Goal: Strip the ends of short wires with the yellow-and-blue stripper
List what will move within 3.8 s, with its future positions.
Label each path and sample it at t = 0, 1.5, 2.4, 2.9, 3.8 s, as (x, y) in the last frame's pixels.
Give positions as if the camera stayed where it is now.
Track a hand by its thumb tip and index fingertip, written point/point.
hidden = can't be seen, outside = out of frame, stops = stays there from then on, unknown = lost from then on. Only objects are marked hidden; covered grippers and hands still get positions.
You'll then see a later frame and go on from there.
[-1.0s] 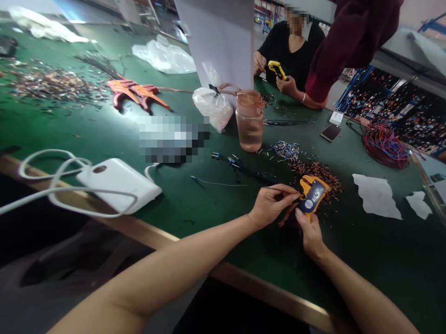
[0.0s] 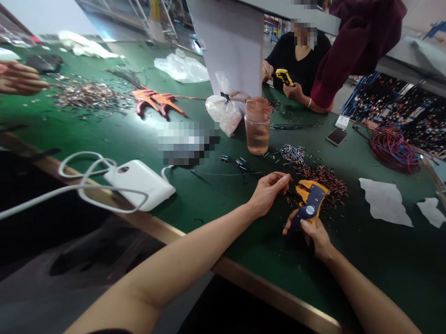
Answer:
yellow-and-blue wire stripper: (311, 206) (317, 204) (313, 208) (323, 204) (318, 202)
short black wire with blue tip: (242, 173) (243, 174) (245, 174) (243, 174) (250, 185)
left hand: (292, 176)/(291, 181) (291, 176)/(289, 180) (295, 179)/(292, 184) (293, 176)/(290, 181) (305, 199)/(303, 198)
right hand: (301, 221)/(291, 218) (304, 215)/(297, 220) (300, 219)/(296, 230) (306, 213)/(298, 209) (300, 211)/(293, 215)

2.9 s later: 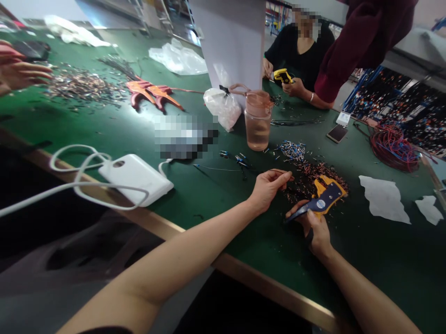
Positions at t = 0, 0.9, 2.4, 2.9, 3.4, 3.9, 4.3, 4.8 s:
yellow-and-blue wire stripper: (323, 201) (319, 199) (315, 199) (313, 203) (313, 205) (318, 199) stops
short black wire with blue tip: (243, 170) (250, 181) (247, 170) (249, 171) (249, 170) (246, 169) (252, 174) (258, 183)
left hand: (294, 173)/(290, 177) (306, 195)/(304, 195) (295, 176)/(292, 179) (297, 178)/(293, 183) (297, 178)/(294, 182) (293, 172)/(290, 175) (299, 181)/(296, 182) (307, 195)/(305, 196)
right hand: (307, 209)/(298, 205) (300, 207)/(293, 211) (308, 214)/(294, 213) (303, 218)/(293, 218) (303, 219)/(294, 226) (309, 211)/(298, 213) (304, 209)/(296, 206) (301, 207)/(293, 210)

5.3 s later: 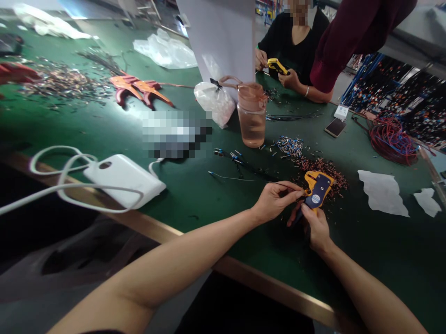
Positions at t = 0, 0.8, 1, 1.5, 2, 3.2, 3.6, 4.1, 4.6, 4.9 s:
yellow-and-blue wire stripper: (317, 195) (312, 197) (313, 198) (312, 200) (314, 197) (316, 194) (317, 195) (327, 191) stops
short black wire with blue tip: (256, 182) (242, 168) (244, 168) (246, 168) (246, 168) (256, 180) (258, 181) (251, 176) (260, 180) (247, 171)
left hand: (305, 193)/(303, 196) (290, 170)/(288, 172) (293, 173)/(290, 175) (294, 174)/(291, 177) (293, 173)/(290, 175) (305, 189)/(302, 190) (306, 193)/(303, 194) (301, 182)/(298, 184) (305, 192)/(304, 192) (294, 173)/(290, 175)
right hand: (301, 205)/(295, 211) (302, 215)/(291, 212) (302, 214)/(291, 212) (300, 215)/(292, 218) (301, 210)/(297, 222) (298, 205)/(291, 210) (302, 202)/(295, 213) (314, 197)/(305, 202) (322, 202)/(312, 195) (317, 203)/(307, 193)

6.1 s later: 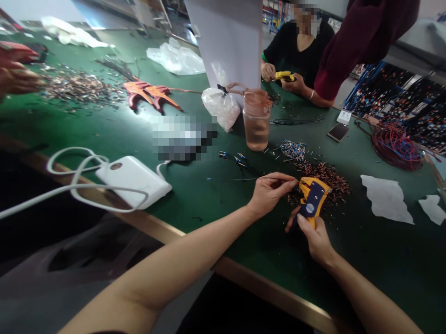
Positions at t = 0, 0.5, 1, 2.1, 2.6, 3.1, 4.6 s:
yellow-and-blue wire stripper: (311, 203) (320, 199) stops
short black wire with blue tip: (254, 179) (250, 174) (257, 165) (255, 168) (252, 166) (255, 172) (253, 194)
left hand: (298, 184)/(296, 182) (295, 177)/(293, 177) (299, 171)/(293, 173) (295, 174)/(291, 177) (293, 171)/(289, 173) (299, 180)/(295, 178) (305, 194)/(304, 195)
right hand: (297, 214)/(292, 216) (307, 209)/(300, 209) (319, 211)/(301, 210) (308, 211)/(303, 222) (310, 210)/(300, 204) (303, 213)/(296, 207) (307, 205)/(302, 217)

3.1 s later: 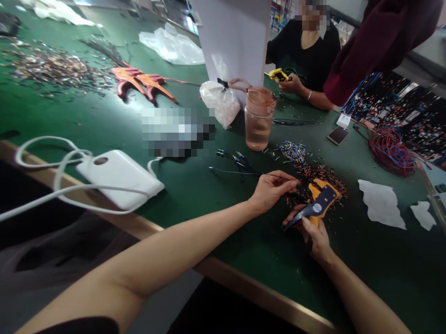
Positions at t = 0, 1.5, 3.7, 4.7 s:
short black wire with blue tip: (255, 174) (252, 197) (275, 193) (249, 175)
left hand: (300, 184)/(295, 182) (306, 199)/(304, 200) (311, 227)/(314, 223) (300, 180)/(295, 177)
right hand: (303, 218)/(296, 211) (307, 210)/(301, 222) (311, 225)/(308, 221) (316, 228)/(304, 214)

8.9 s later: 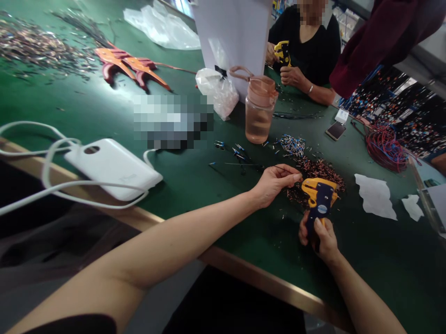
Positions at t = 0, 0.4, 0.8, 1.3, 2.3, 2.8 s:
yellow-and-blue wire stripper: (322, 204) (334, 199) (326, 200) (322, 194) (315, 198) (325, 195)
short black wire with blue tip: (256, 165) (251, 163) (249, 166) (248, 170) (252, 175) hidden
left hand: (304, 177)/(298, 175) (300, 172)/(294, 171) (300, 173)/(295, 172) (306, 181)/(301, 179) (311, 191)/(303, 190) unknown
right hand: (313, 218)/(304, 222) (326, 215)/(310, 206) (315, 217)/(304, 204) (310, 210)/(303, 205) (304, 210)/(301, 213) (321, 211)/(306, 206)

